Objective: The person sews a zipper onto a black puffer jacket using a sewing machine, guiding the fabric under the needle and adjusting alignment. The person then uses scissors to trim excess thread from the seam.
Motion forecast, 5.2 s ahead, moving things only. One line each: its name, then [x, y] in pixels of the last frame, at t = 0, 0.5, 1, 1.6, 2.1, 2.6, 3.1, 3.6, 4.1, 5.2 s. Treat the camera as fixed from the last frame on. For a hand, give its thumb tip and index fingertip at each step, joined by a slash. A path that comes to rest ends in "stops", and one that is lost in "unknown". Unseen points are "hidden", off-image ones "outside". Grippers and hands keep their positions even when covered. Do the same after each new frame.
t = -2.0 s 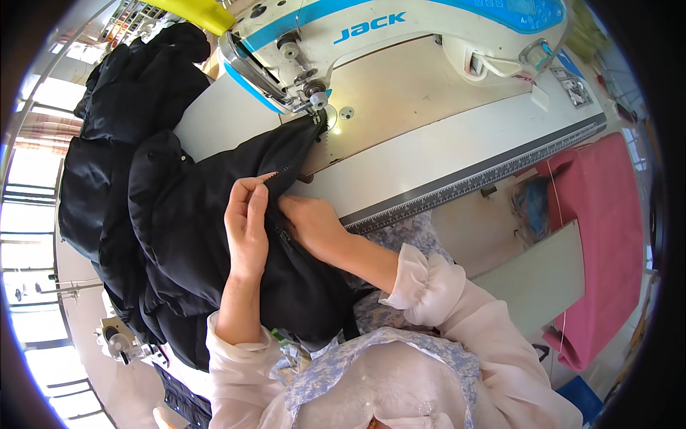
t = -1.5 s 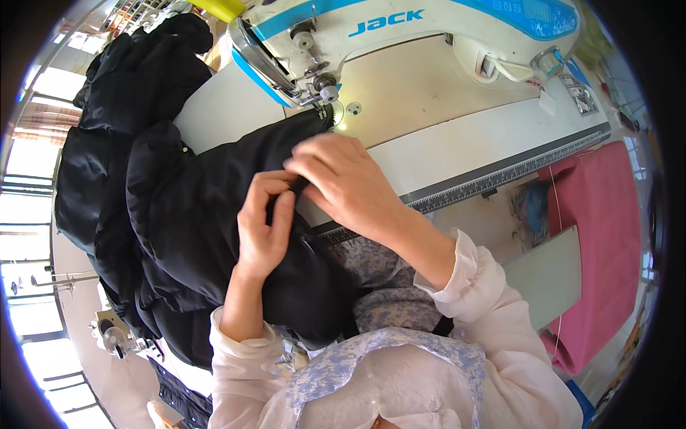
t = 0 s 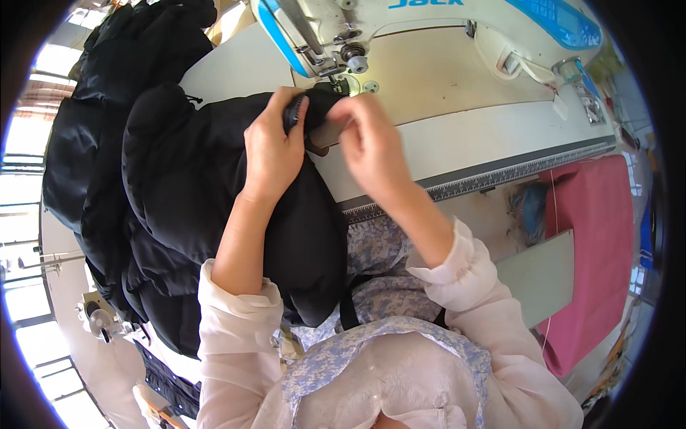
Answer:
black puffer jacket: [204, 182] [207, 185] [208, 184] [205, 185] [207, 178] [207, 172] [207, 167] [204, 180] [210, 186] [203, 181]
left hand: [306, 105]/[301, 96] [334, 117]/[330, 99] [338, 135]/[339, 130] [348, 162]/[355, 134] [349, 172]/[359, 139] [345, 156]/[356, 125] [338, 131]/[349, 103] [301, 165]/[312, 137] [355, 213]/[351, 174] [313, 142]/[309, 144]
right hand: [327, 139]/[317, 115] [351, 109]/[347, 102] [375, 141]/[373, 137] [375, 193]/[367, 182] [382, 196]/[373, 184] [379, 181]/[369, 172] [369, 153]/[358, 141] [377, 198]/[351, 185] [370, 204]/[356, 184] [346, 176]/[347, 135]

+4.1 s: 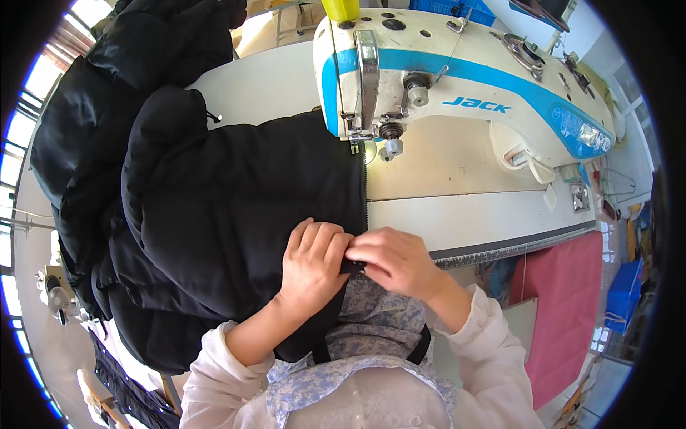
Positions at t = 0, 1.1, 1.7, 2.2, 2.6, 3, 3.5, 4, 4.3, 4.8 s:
black puffer jacket: [209, 214] [204, 210] [206, 210] [204, 203] [206, 201] [203, 193] [205, 185] [206, 181] [207, 180] [198, 196]
left hand: [343, 269]/[349, 235] [320, 197]/[315, 197] [319, 227]/[337, 204] [330, 213]/[346, 195] [345, 252]/[339, 223] [347, 229]/[360, 203] [348, 219]/[362, 194] [343, 195]/[359, 175] [342, 187]/[359, 171] [298, 180]/[315, 157]
right hand: [361, 265]/[355, 248] [344, 235]/[354, 198] [351, 218]/[354, 209] [367, 231]/[369, 227] [371, 254]/[367, 247] [374, 260]/[370, 250] [376, 250]/[371, 241] [373, 221]/[369, 215] [372, 210]/[368, 206] [389, 234]/[386, 222]

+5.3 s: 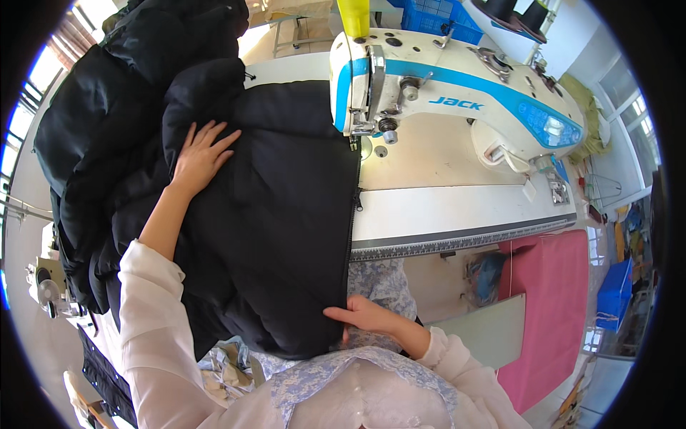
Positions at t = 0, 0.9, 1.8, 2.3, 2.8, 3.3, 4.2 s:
black puffer jacket: [214, 193] [210, 191] [209, 185] [210, 183] [208, 179] [210, 175] [210, 210]
left hand: [226, 153]/[234, 131] [358, 245]/[341, 226] [356, 241]/[344, 235] [352, 242]/[342, 233] [351, 242]/[345, 229] [351, 241]/[347, 229] [306, 237]/[309, 232]
right hand: [324, 319]/[324, 326] [360, 204]/[362, 194] [367, 154]/[374, 154] [362, 181]/[373, 173] [355, 190]/[368, 188] [383, 126]/[382, 124] [319, 339]/[337, 334]

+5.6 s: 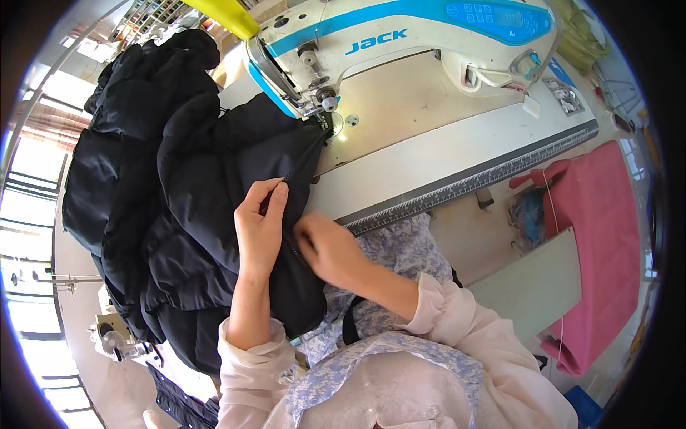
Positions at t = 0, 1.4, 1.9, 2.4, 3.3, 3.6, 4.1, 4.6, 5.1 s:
black puffer jacket: [198, 209] [216, 200] [217, 195] [217, 190] [217, 184] [218, 183] [217, 176] [219, 197] [225, 245]
left hand: [283, 187]/[286, 185] [337, 195]/[340, 180] [345, 199]/[347, 169] [343, 194]/[349, 165] [333, 197]/[340, 172] [329, 197]/[343, 170] [320, 164]/[333, 144] [249, 170]/[252, 151] [177, 234]/[169, 230]
right hand: [301, 244]/[297, 226] [370, 219]/[360, 215] [373, 221]/[368, 214] [379, 217]/[370, 209] [370, 209]/[359, 197] [371, 208]/[359, 196] [364, 178]/[351, 168] [378, 265]/[366, 262] [295, 280]/[282, 289]

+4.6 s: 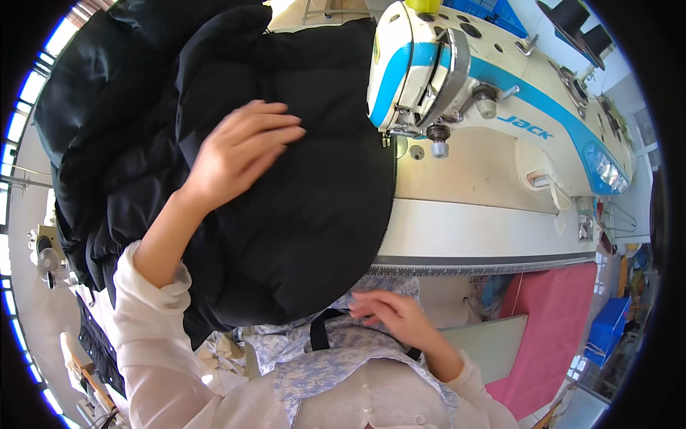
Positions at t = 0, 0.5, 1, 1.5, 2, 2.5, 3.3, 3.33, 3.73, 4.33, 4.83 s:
black puffer jacket: [225, 166] [216, 234] [188, 266] [177, 258] [158, 295] [159, 289] [188, 265] [192, 255] [214, 206] [214, 190] [222, 189]
left hand: [276, 148]/[292, 128] [152, 186]/[143, 177] [227, 337]/[214, 329] [240, 313]/[234, 315] [254, 330]/[232, 336] [257, 334]/[238, 342] [227, 374]/[215, 372] [241, 382]/[227, 383] [312, 384]/[313, 375] [331, 232]/[342, 190] [342, 314]/[351, 256]
right hand: [369, 302]/[356, 292] [303, 318]/[279, 316] [272, 341]/[267, 306] [275, 315]/[268, 297] [260, 379]/[267, 375] [256, 356]/[254, 362] [359, 256]/[354, 225] [349, 243]/[345, 212] [322, 273]/[316, 268] [345, 282]/[358, 306] [348, 293]/[359, 315]

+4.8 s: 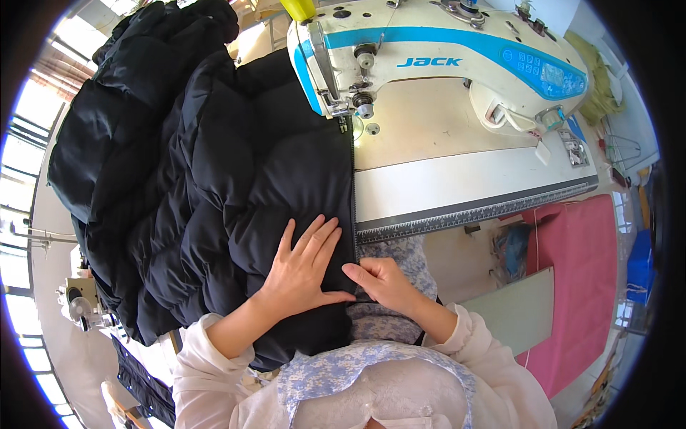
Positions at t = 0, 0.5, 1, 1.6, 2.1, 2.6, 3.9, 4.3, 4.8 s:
black puffer jacket: [220, 198] [216, 191] [212, 187] [205, 180] [208, 179] [216, 179] [218, 167] stops
left hand: [346, 291]/[339, 233] [336, 280]/[336, 236] [352, 230]/[353, 183] [313, 174]/[322, 156] [309, 163]/[309, 151] [342, 211]/[330, 205] [335, 160]/[338, 138] [335, 181]/[346, 158] [332, 166]/[341, 148]
right hand: [343, 266]/[362, 289] [359, 222]/[355, 215] [362, 215]/[361, 208] [277, 218]/[268, 190] [341, 166]/[346, 150] [369, 203]/[362, 197] [374, 205]/[365, 195] [372, 214]/[364, 206] [370, 196]/[364, 189]

